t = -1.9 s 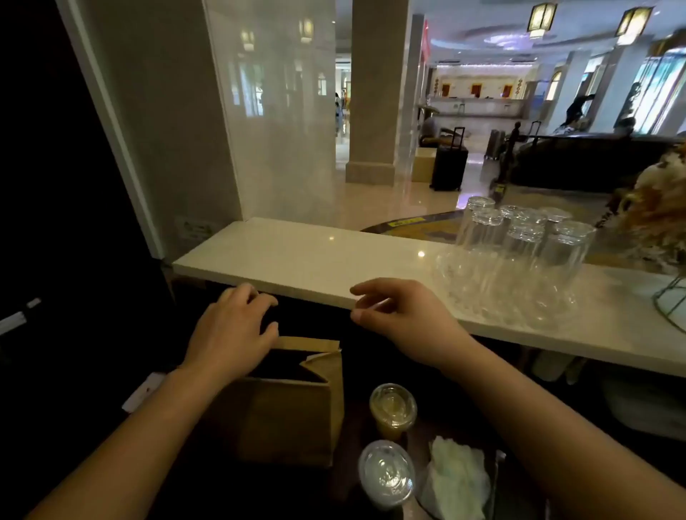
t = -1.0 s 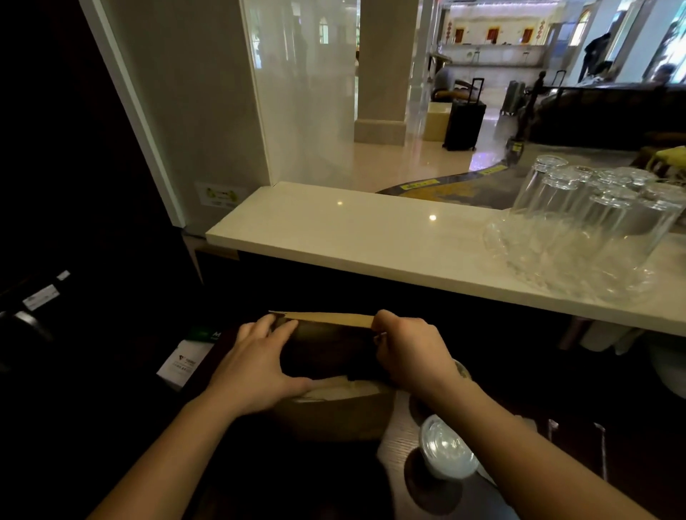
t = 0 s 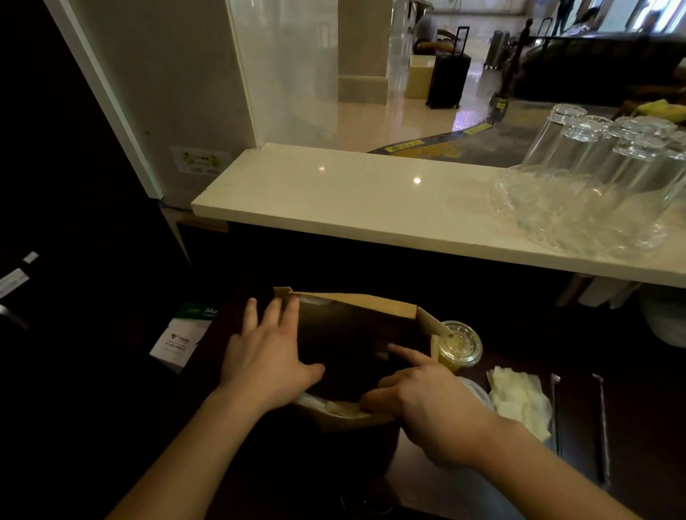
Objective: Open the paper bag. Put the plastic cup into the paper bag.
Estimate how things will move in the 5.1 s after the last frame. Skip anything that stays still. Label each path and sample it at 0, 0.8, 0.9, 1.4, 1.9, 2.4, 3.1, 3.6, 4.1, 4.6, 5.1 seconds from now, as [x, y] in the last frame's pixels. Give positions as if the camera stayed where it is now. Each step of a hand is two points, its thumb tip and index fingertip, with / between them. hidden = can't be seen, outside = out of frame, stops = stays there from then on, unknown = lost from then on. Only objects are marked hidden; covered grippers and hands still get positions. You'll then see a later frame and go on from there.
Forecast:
brown paper bag: [348, 359] [358, 375] [358, 378] [347, 388] [340, 393] [331, 394] [334, 386] [338, 394] [340, 393] [346, 386] [351, 392]
lidded plastic cup of white drink: [477, 393] [460, 406] [453, 407] [471, 398] [447, 332] [338, 373] [319, 380] [315, 385] [321, 386] [328, 386] [328, 386]
left hand: [326, 361]/[295, 286] [335, 393]/[298, 297] [336, 393]/[299, 297] [333, 405]/[303, 300] [332, 417]/[307, 302] [327, 422]/[301, 305] [320, 431]/[301, 310] [312, 438]/[303, 316] [316, 435]/[305, 311] [326, 426]/[306, 304] [327, 430]/[306, 308]
right hand: [390, 405]/[358, 405] [444, 421]/[468, 362] [431, 438]/[454, 366] [446, 421]/[471, 371] [427, 370]/[458, 264] [330, 409]/[331, 328] [321, 411]/[323, 353] [313, 408]/[318, 349] [315, 401]/[318, 360] [377, 329]/[390, 334] [447, 365]/[447, 312]

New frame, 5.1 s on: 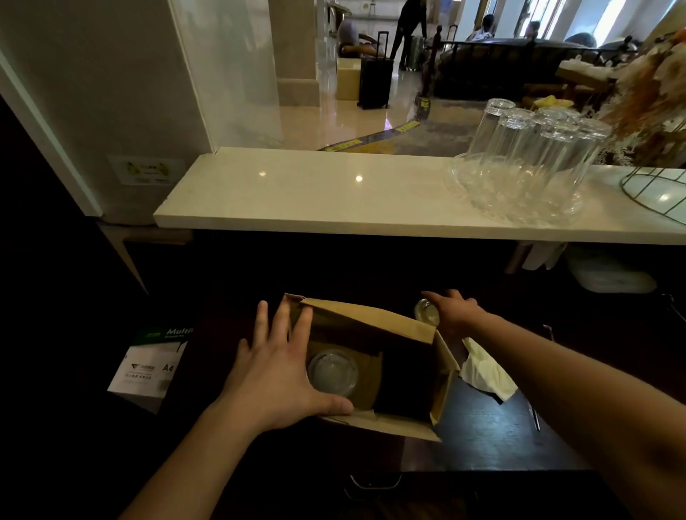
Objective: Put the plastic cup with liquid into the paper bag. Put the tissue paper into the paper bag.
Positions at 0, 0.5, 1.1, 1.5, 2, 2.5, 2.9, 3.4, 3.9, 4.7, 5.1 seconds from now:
lidded plastic cup of orange drink: [429, 313] [430, 304] [401, 333] [375, 375] [372, 372] [372, 380] [371, 382] [378, 380] [386, 377] stops
white tissue paper: [488, 372] [488, 372] [488, 372] [488, 372] [488, 372] [488, 372] [488, 372] [488, 372] [494, 364] [484, 356] [488, 328]
left hand: [353, 408]/[306, 302] [350, 415]/[305, 307] [353, 417]/[312, 305] [352, 417]/[315, 306] [355, 410]/[318, 308] [361, 412]/[326, 310] [363, 407]/[329, 305] [358, 407]/[325, 301] [365, 397]/[329, 294] [372, 395]/[330, 293] [372, 397]/[331, 292]
right hand: [433, 337]/[424, 290] [420, 323]/[427, 278] [410, 380]/[378, 270] [378, 411]/[354, 330] [379, 406]/[371, 358] [380, 398]/[368, 364] [377, 397]/[370, 362] [363, 375]/[365, 359] [490, 336]/[495, 336] [484, 353]/[490, 360] [481, 323]/[484, 323]

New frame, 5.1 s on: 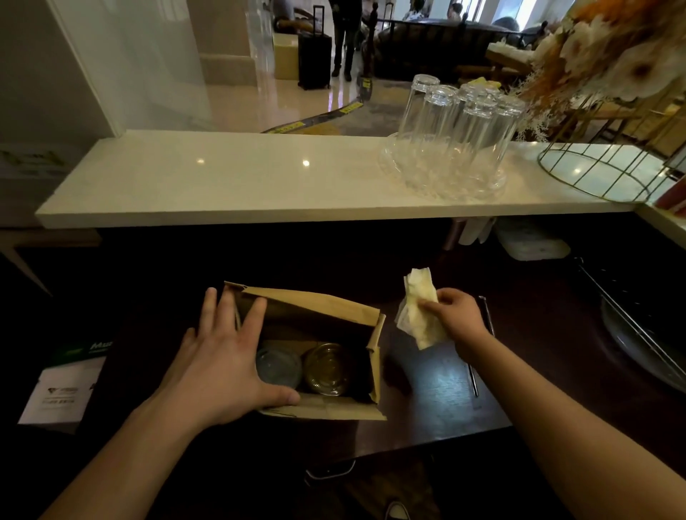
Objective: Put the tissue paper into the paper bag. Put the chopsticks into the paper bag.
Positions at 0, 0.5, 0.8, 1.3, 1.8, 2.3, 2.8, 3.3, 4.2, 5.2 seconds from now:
brown paper bag: [313, 354] [309, 355] [308, 358] [307, 363] [312, 363] [315, 367] [315, 368] [315, 367] [315, 357] [312, 358]
white tissue paper: [421, 308] [373, 281] [329, 356] [304, 373] [291, 371] [284, 370] [285, 368] [294, 370] [304, 371] [304, 371]
left hand: [305, 396]/[258, 288] [296, 397]/[256, 287] [293, 408]/[256, 290] [295, 411]/[259, 293] [298, 413]/[262, 295] [299, 415]/[263, 296] [299, 416]/[263, 297] [300, 420]/[262, 297] [310, 396]/[265, 288] [302, 394]/[258, 291]
right hand: [419, 302]/[422, 302] [368, 270]/[366, 262] [316, 338]/[307, 331] [299, 359]/[288, 349] [306, 371]/[301, 356] [296, 373]/[288, 357] [296, 376]/[281, 366] [312, 371]/[295, 362] [468, 363]/[465, 361] [477, 349]/[484, 347]

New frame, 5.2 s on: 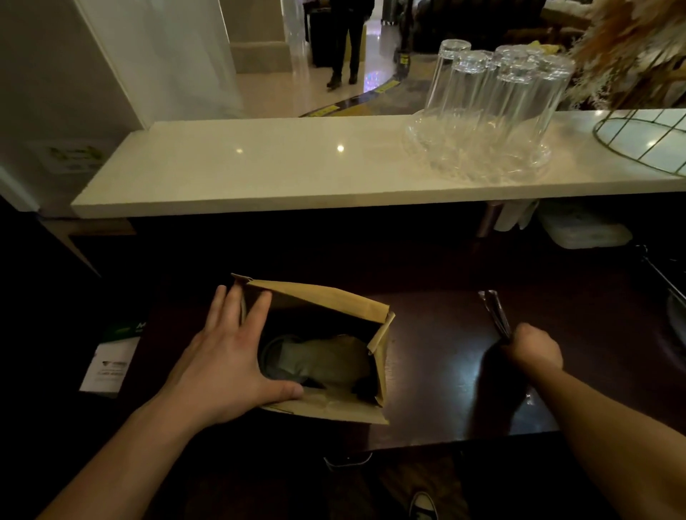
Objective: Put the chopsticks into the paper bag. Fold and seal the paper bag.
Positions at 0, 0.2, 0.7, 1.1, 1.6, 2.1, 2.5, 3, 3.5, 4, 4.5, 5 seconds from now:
brown paper bag: [317, 351] [317, 349] [312, 341] [307, 345] [311, 344] [309, 342] [311, 341] [301, 340] [304, 344] [302, 350] stops
pair of wrapped black chopsticks: [507, 338] [493, 319] [401, 161] [277, 300] [297, 352] [304, 345] [301, 345] [298, 351] [298, 351] hidden hidden hidden
left hand: [305, 387]/[265, 281] [305, 384]/[265, 277] [298, 380]/[262, 273] [290, 383]/[262, 271] [281, 382]/[253, 272] [281, 384]/[254, 273] [284, 362]/[252, 270] [244, 311]/[230, 270] [241, 379]/[231, 352] [238, 346]/[236, 336] [250, 316]/[236, 282] [249, 313]/[246, 300]
right hand: [509, 346]/[517, 344] [483, 324]/[493, 325] [380, 229]/[382, 220] [305, 328]/[291, 312] [323, 358]/[324, 358] [332, 348]/[327, 350] [327, 343]/[317, 342] [389, 301]/[379, 292] [360, 414]/[374, 366] [373, 352]/[361, 346] [379, 336]/[387, 314] [380, 318]/[374, 306]

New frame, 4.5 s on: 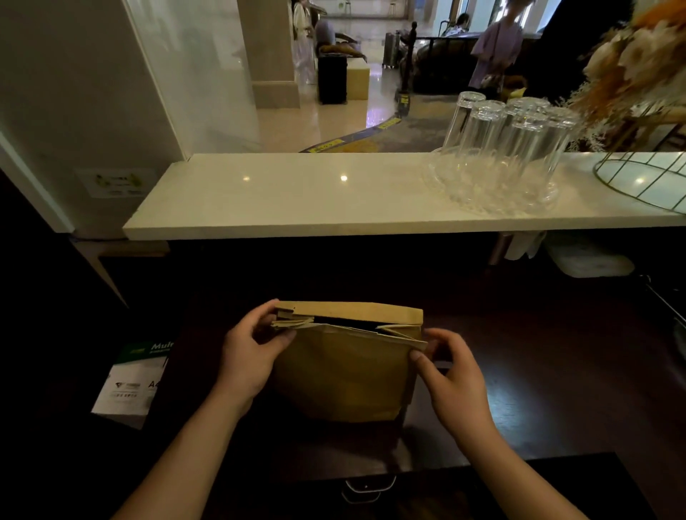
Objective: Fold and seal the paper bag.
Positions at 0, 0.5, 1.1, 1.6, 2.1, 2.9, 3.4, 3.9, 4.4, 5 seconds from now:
brown paper bag: [345, 362] [346, 366] [348, 369] [353, 369] [352, 374] [350, 379] [344, 372] [336, 378] [333, 372] [329, 327]
left hand: [292, 334]/[278, 301] [290, 331]/[290, 318] [294, 325]/[294, 314] [338, 321]/[334, 301] [358, 324]/[358, 316] [345, 322]/[340, 321] [293, 327]/[300, 325] [294, 335]/[293, 334] [267, 338]/[283, 319] [244, 228]/[231, 202]
right hand: [415, 354]/[422, 333] [414, 337]/[410, 326] [416, 349]/[411, 317] [406, 327]/[402, 320] [377, 325]/[373, 324] [345, 333]/[349, 331] [397, 333]/[377, 322] [323, 334]/[325, 329] [352, 328]/[347, 320] [341, 285]/[344, 288]

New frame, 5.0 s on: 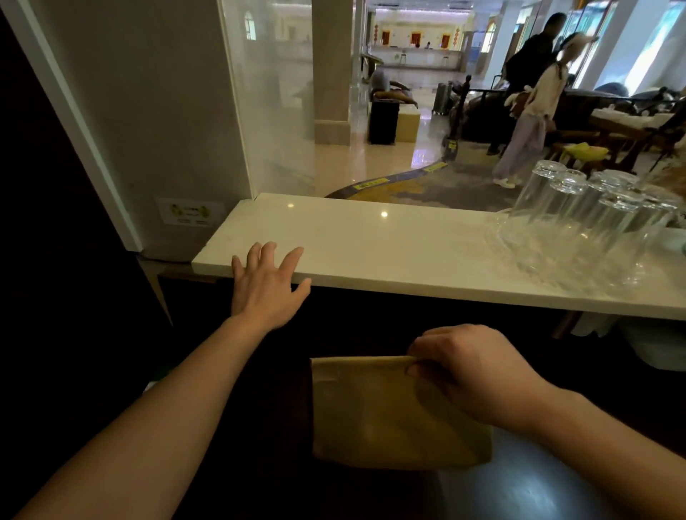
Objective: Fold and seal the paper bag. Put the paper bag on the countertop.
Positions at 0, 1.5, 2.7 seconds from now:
brown paper bag: [394, 412] [378, 196] [377, 199]
left hand: [306, 279]/[295, 250] [298, 251]/[287, 241] [295, 249]/[285, 239]
right hand: [413, 367]/[413, 368] [392, 138]/[390, 134] [372, 155]/[365, 128]

